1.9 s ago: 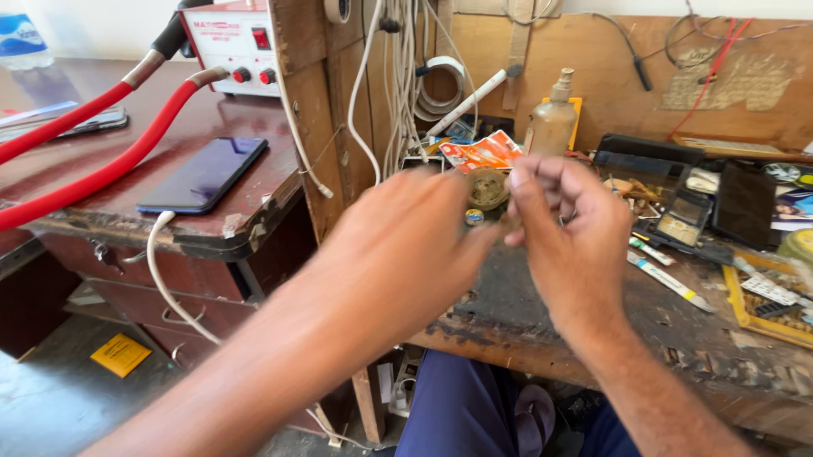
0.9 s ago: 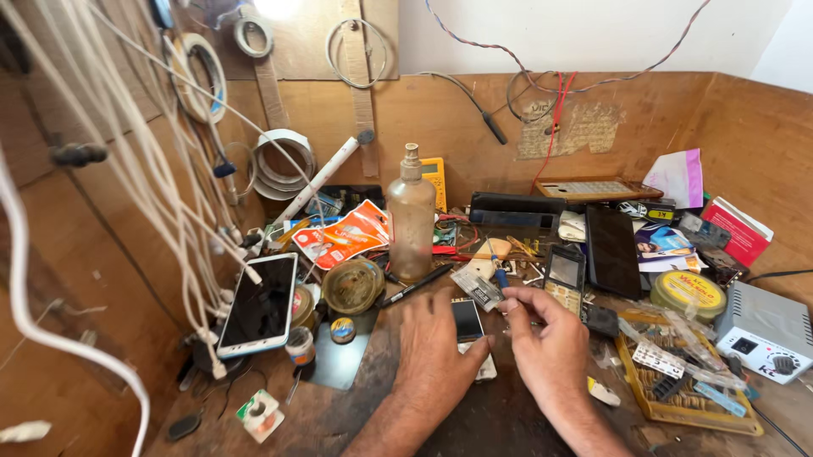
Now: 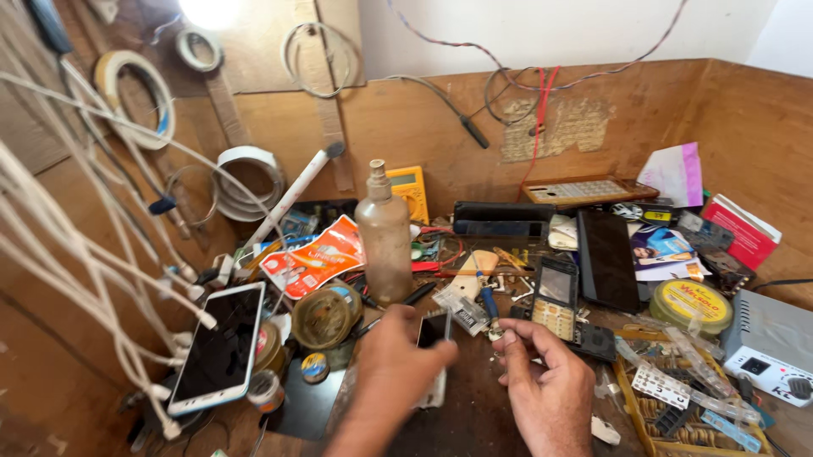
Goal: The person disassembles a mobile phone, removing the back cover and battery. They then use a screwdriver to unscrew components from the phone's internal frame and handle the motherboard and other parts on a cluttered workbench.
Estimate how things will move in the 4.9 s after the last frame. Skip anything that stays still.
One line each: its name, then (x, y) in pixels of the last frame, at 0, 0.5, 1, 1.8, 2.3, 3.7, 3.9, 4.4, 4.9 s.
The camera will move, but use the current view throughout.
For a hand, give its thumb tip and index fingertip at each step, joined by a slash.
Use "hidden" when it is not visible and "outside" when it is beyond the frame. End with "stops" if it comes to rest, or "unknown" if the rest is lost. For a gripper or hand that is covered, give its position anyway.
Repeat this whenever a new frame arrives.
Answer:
phone circuit board with white label: (433, 355) (441, 333) (453, 328) (471, 327) (470, 325) (473, 327) (473, 327) (473, 328) (471, 336)
left hand: (449, 344)/(408, 313) (435, 312)/(451, 294) (421, 289)/(456, 286) (441, 289)/(468, 277) (440, 290)/(468, 275) (445, 298)/(469, 284) (446, 298)/(470, 285) (447, 299)/(472, 288) (461, 307)/(452, 276)
right hand: (507, 333)/(502, 323) (515, 324)/(512, 312) (516, 323)/(514, 315) (518, 332)/(518, 314) (518, 333)/(518, 316) (495, 341)/(498, 324) (495, 341)/(498, 324) (498, 341)/(500, 325) (546, 320)/(550, 306)

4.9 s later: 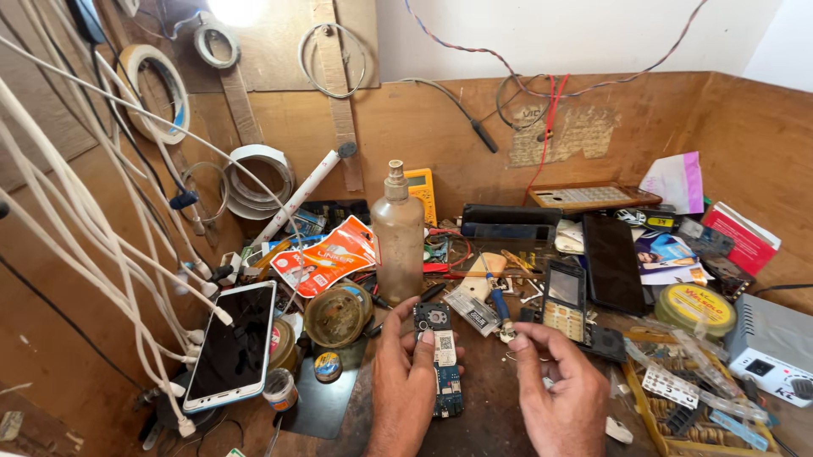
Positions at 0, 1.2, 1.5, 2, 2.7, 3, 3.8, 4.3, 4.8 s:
phone circuit board with white label: (441, 359) (446, 367) (445, 368) (444, 369) (445, 368) (445, 368) (434, 357) (479, 363) (524, 334)
black plastic phone inner frame: (592, 341) (592, 341) (532, 325) (544, 333) (547, 304) (488, 330) (388, 312) (399, 318) (433, 339)
phone front housing with keypad: (564, 301) (564, 301) (556, 286) (568, 285) stops
left hand: (430, 332)/(417, 299) (424, 339)/(421, 317) (425, 337)/(421, 318) (423, 337)/(422, 320) (420, 330)/(423, 316) (431, 321)/(434, 307) (368, 314)/(365, 293) (383, 315)/(383, 298) (416, 333)/(412, 324)
right hand: (519, 336)/(520, 321) (534, 306)/(586, 297) (538, 313)/(583, 291) (566, 362)/(548, 325) (564, 300)/(565, 279) (499, 322)/(503, 306) (415, 371)/(461, 338) (480, 349)/(488, 342) (540, 322)/(539, 319)

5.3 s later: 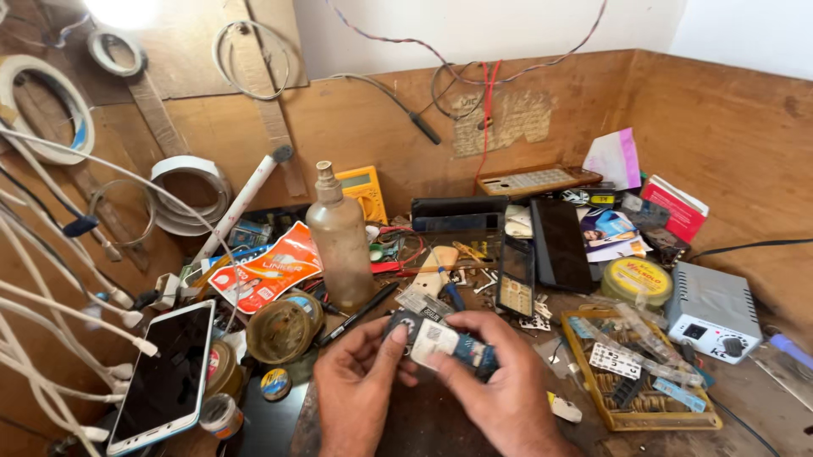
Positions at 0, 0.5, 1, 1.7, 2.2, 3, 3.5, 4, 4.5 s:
phone circuit board with white label: (440, 345) (499, 314) (587, 296) (526, 298) (448, 331) (392, 330) (389, 332) stops
black plastic phone inner frame: (371, 352) (355, 364) stops
phone front housing with keypad: (516, 281) (516, 281) (527, 263) (410, 323) (385, 342) (390, 333) stops
left hand: (400, 332)/(404, 321) (402, 317)/(401, 305) (524, 272)/(500, 255) (399, 318)/(411, 284) (328, 302)/(361, 273) (338, 308)/(369, 277) (338, 311)/(370, 279) (338, 312)/(366, 282) (369, 309)/(377, 295)
right hand: (434, 357)/(451, 321) (484, 330)/(514, 295) (551, 300)/(603, 287) (502, 308)/(539, 288) (440, 348)/(465, 311) (385, 350)/(407, 302) (382, 353)/(404, 305) (375, 360)/(406, 312) (452, 338)/(438, 339)

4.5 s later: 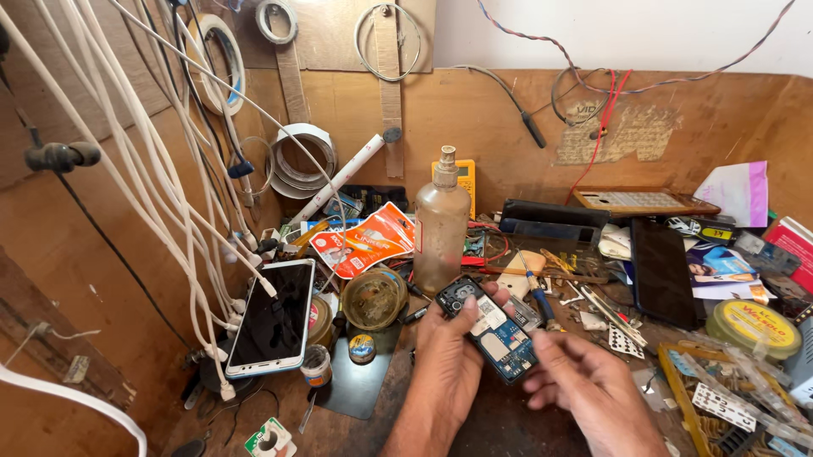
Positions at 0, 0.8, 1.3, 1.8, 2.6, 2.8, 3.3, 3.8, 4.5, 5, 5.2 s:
phone circuit board with white label: (490, 329) (485, 340) (487, 343) (484, 342) (499, 334) (512, 350) (504, 334) (477, 361) (486, 368) (518, 348) (539, 354)
phone front housing with keypad: (488, 333) (483, 344) (485, 346) (481, 346) (498, 337) (512, 353) (503, 340) (476, 365) (483, 372) (478, 366) (485, 374)
left hand: (473, 298)/(479, 287) (470, 310)/(458, 285) (471, 312)/(454, 286) (471, 314)/(453, 287) (469, 303)/(503, 287) (484, 299)/(534, 306) (435, 292)/(489, 290) (420, 295)/(472, 307) (424, 298)/(474, 307) (423, 290)/(476, 308) (483, 298)/(491, 309)
right hand: (546, 345)/(526, 344) (520, 349)/(517, 371) (534, 354)/(521, 368) (517, 355)/(514, 378) (553, 351)/(539, 369) (569, 314)/(565, 299) (567, 335)/(553, 342) (477, 362)/(491, 323) (470, 359)/(489, 339) (526, 326)/(526, 314) (542, 320)/(536, 307)

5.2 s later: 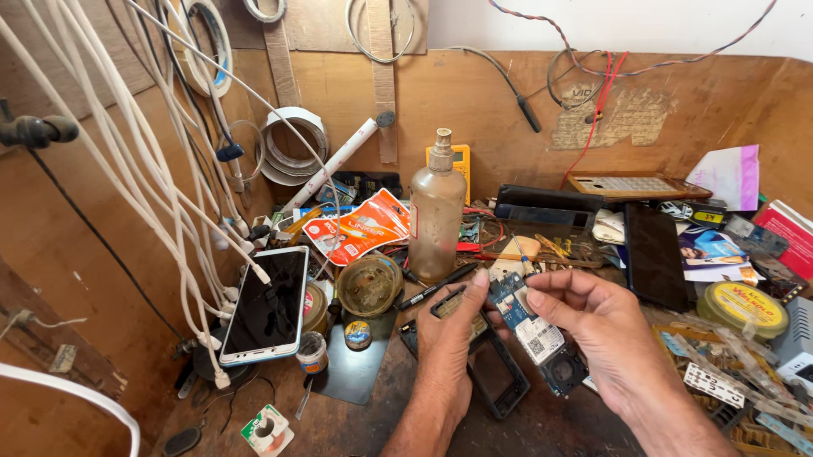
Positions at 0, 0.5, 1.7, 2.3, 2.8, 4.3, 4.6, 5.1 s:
phone circuit board with white label: (535, 333) (540, 324) (582, 339) (558, 336) stops
phone front housing with keypad: (481, 352) (475, 347) (474, 328) (481, 312) (469, 309) (471, 295) stops
green and white toothbrush: hidden hidden hidden (560, 326) (555, 314) (512, 332) (529, 316) (522, 344)
left hand: (480, 277)/(487, 288) (485, 292)/(469, 289) (435, 265)/(449, 275) (432, 266)/(448, 270) (419, 271)/(435, 271) (437, 268)/(458, 265) (441, 272)/(459, 266) (447, 269)/(464, 265)
right hand: (538, 298)/(532, 286) (515, 332)/(528, 301) (531, 370)/(554, 333) (564, 334)/(570, 325) (566, 320)/(566, 312) (506, 343)/(490, 290) (513, 331)/(510, 287) (517, 359)/(509, 319)

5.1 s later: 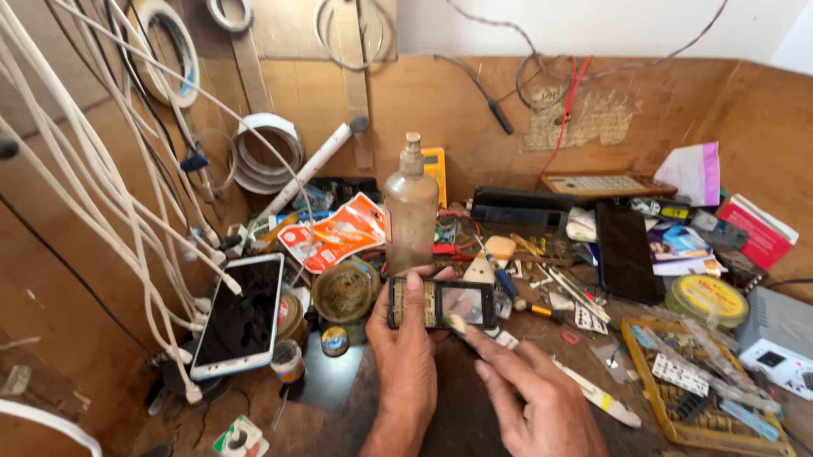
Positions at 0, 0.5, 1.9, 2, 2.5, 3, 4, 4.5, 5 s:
phone front housing with keypad: (441, 305) (434, 305) (471, 325) (469, 330) (444, 308) (440, 299) (447, 299) (465, 322) (471, 322)
green and white toothbrush: (489, 348) (484, 331) (544, 287) (510, 304) (489, 382) (504, 372) (535, 348) (498, 317) (502, 311)
left hand: (410, 277)/(429, 271) (402, 281)/(421, 273) (445, 290)/(485, 283) (447, 290)/(477, 284) (409, 285)/(437, 260) (409, 283)/(429, 259) (409, 281)/(426, 268) (448, 294)/(454, 265) (453, 298)/(456, 267)
right hand: (485, 363)/(476, 324) (480, 349)/(465, 313) (536, 284)/(533, 273) (514, 325)/(507, 291) (491, 395)/(472, 362) (509, 398)/(499, 362) (526, 357)/(531, 321) (495, 331)/(493, 296) (500, 326)/(497, 292)

